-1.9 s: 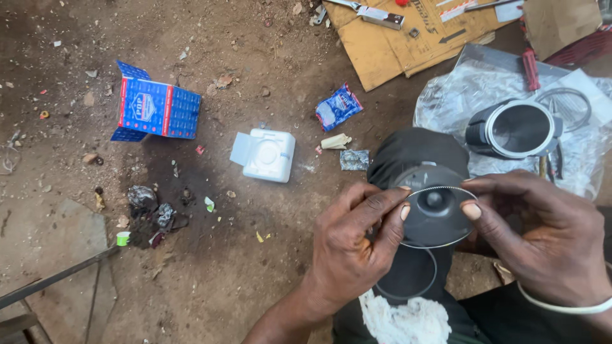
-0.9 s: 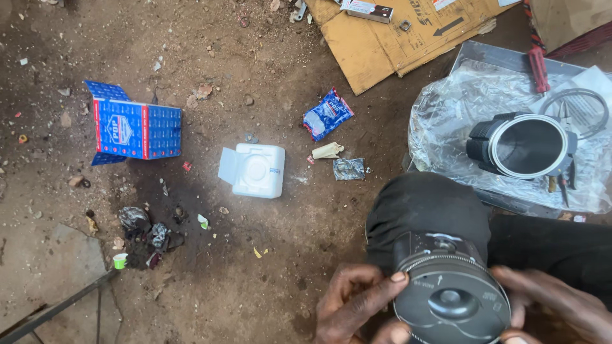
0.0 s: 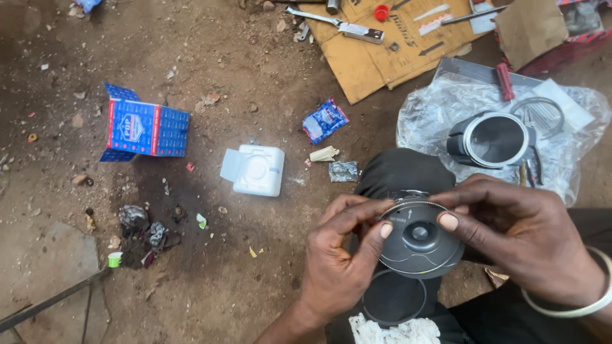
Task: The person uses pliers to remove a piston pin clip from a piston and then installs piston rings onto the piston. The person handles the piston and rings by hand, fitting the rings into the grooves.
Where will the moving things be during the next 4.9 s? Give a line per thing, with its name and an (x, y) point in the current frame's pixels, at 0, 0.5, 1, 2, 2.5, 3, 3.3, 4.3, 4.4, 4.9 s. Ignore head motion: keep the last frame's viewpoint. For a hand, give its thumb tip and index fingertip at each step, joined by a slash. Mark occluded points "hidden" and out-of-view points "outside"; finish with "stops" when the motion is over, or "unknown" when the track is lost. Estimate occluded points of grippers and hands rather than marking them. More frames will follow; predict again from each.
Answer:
grey metal piston: (419, 232) (419, 232) (418, 244) (415, 260) (423, 235) (423, 243) (426, 236) (434, 227) (434, 220) (435, 203)
thin coiled expander ring: (421, 238) (424, 234) (418, 246) (416, 267) (422, 242) (423, 252) (424, 246) (432, 237) hidden hidden
left hand: (388, 225)/(387, 201) (383, 221)/(382, 204) (374, 219)/(380, 207) (370, 270)/(382, 238) (387, 262)/(399, 204) (391, 247)/(397, 201) (394, 252)/(405, 208) (401, 254)/(406, 196) (409, 251)/(404, 183) (402, 249)/(394, 172)
right hand: (450, 223)/(437, 204) (465, 221)/(457, 209) (463, 255)/(451, 230) (474, 287)/(450, 263) (473, 269)/(445, 235) (473, 268)/(449, 254) (479, 271)/(446, 239) (465, 259)/(449, 222) (464, 254)/(446, 207) (455, 241)/(455, 171)

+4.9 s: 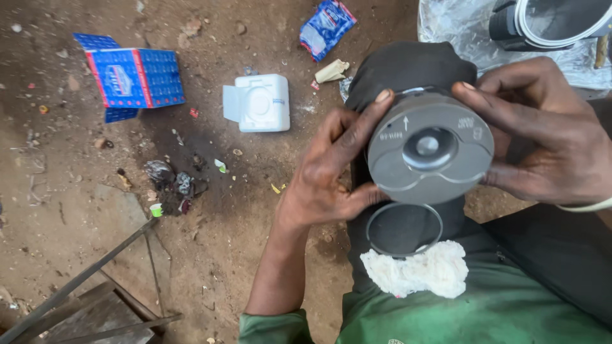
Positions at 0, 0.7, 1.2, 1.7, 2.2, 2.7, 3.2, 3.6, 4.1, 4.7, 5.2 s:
grey metal piston: (429, 146) (405, 182) (405, 182) (405, 182) (405, 182) (405, 182) (405, 182) (405, 182) (407, 181) (410, 183) (412, 188)
dark piston ring: (404, 229) (400, 242) (421, 313) (397, 262) (397, 226) (402, 214) (407, 199) (408, 202) (408, 192) (412, 190) (413, 190)
left hand: (395, 202)/(377, 111) (364, 243)/(352, 227) (416, 292)/(417, 281) (348, 283)/(363, 266) (348, 251)/(347, 235) (378, 264)/(376, 253) (361, 216)/(340, 194) (402, 241)/(348, 196) (409, 235)/(344, 187) (409, 237)/(343, 181) (422, 240)/(347, 181)
right hand: (467, 180)/(464, 93) (459, 245)/(462, 204) (454, 297)/(447, 268) (449, 251)/(439, 217) (459, 228)/(460, 185) (514, 250)/(516, 217) (467, 207)/(486, 165) (436, 240)/(482, 178) (419, 223)/(469, 167) (430, 225)/(474, 143) (436, 227)/(468, 144)

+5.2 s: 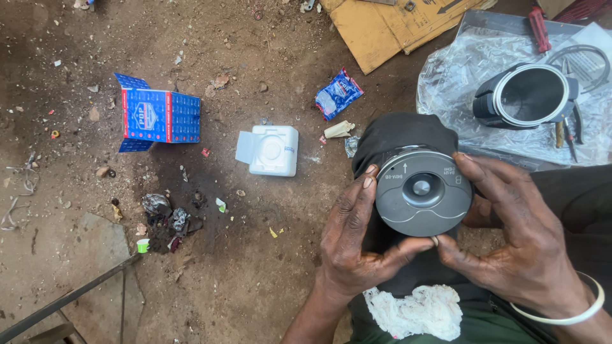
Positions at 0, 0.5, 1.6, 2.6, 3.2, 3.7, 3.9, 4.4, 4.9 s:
grey metal piston: (422, 190) (422, 188) (432, 203) (414, 174) (416, 178) (426, 194) (437, 220) (446, 226) (439, 216)
dark piston ring: (423, 192) (423, 188) (432, 203) hidden hidden hidden (442, 226) (454, 241) (444, 228)
white and pink rag: (414, 312) (414, 312) (406, 315) (407, 303) (396, 307) stops
left hand: (427, 243)/(372, 178) (417, 231)/(369, 173) (425, 285)/(350, 207) (425, 342)/(441, 314) (419, 233)/(351, 165) (403, 222)/(364, 174) (394, 229)/(366, 191) (387, 242)/(387, 221) (373, 221)/(378, 205)
right hand: (438, 237)/(464, 158) (439, 235)/(460, 155) (455, 325)/(435, 315) (440, 216)/(466, 155) (423, 218)/(461, 149) (446, 241)/(479, 178) (486, 237)/(498, 208) (498, 253)/(502, 227) (501, 246)/(505, 221)

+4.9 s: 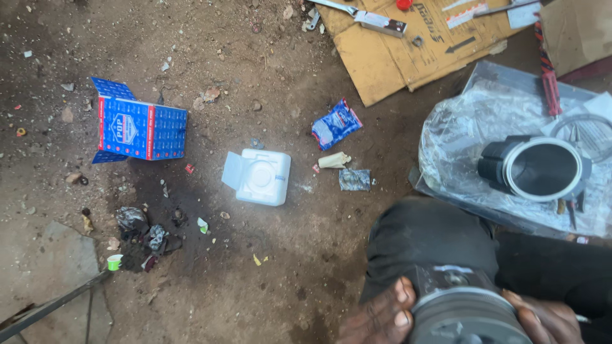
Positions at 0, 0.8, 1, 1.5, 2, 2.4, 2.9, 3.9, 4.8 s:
grey metal piston: (464, 313) (500, 304) (517, 301) (515, 300) (522, 300) (509, 303) (506, 298) outside outside
dark piston ring: (466, 320) (517, 306) (534, 306) (528, 302) hidden hidden hidden hidden hidden
left hand: (397, 322)/(403, 304) (445, 300)/(403, 277) (455, 301)/(414, 271) (470, 311)/(419, 259) (473, 306)/(429, 259) (464, 302)/(425, 257) (468, 299)/(427, 253) outside outside
right hand: (515, 327)/(521, 304) outside/(588, 303) outside/(606, 306) (516, 336)/(591, 302) (500, 305)/(571, 282) (498, 299)/(545, 270) (491, 293)/(563, 275) outside outside

